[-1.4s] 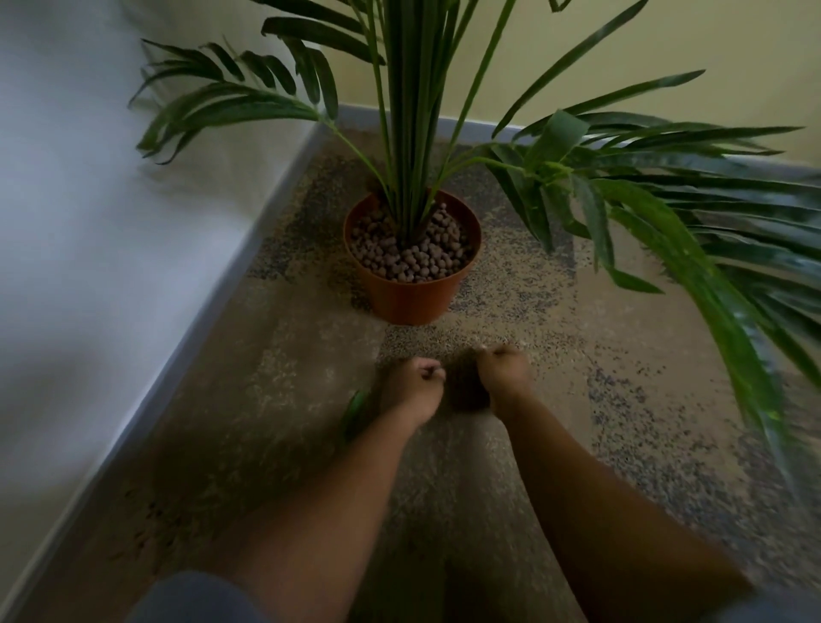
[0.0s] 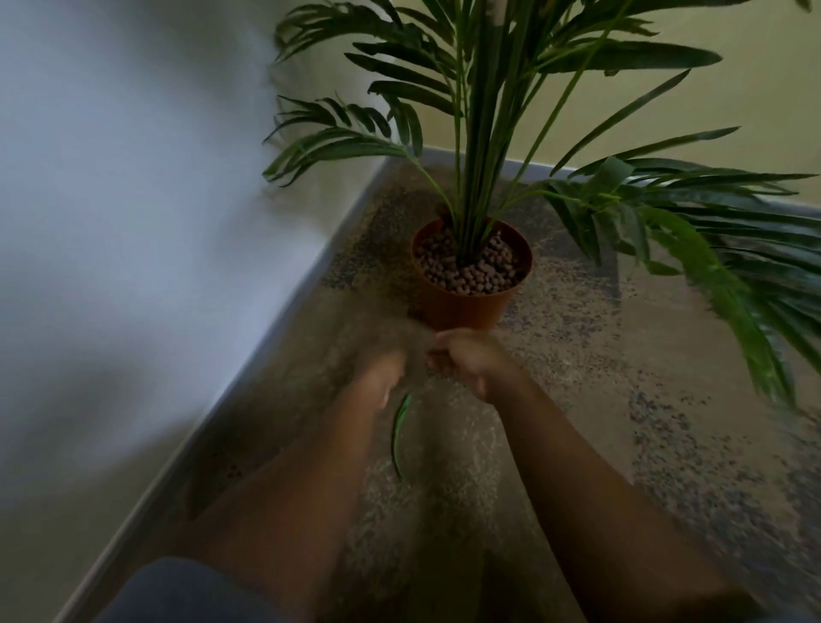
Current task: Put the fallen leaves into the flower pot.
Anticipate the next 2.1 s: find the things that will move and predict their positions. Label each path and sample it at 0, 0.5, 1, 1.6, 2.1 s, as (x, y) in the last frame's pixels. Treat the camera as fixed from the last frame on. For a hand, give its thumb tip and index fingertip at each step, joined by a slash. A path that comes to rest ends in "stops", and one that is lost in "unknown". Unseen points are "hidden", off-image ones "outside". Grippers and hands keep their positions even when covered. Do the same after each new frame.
small green leaf: (398, 433) (409, 414) (405, 302) (437, 235) hidden
handful of brown ceramic granules: (440, 360) (424, 420) hidden hidden hidden
left hand: (406, 355)/(411, 363) (402, 414)/(404, 408) (417, 315)/(418, 317) (448, 248)/(447, 256) (430, 240)/(431, 243)
right hand: (433, 350)/(429, 348) (419, 424)/(416, 425) (434, 326)/(425, 336) (459, 257)/(460, 261) (455, 255)/(461, 255)

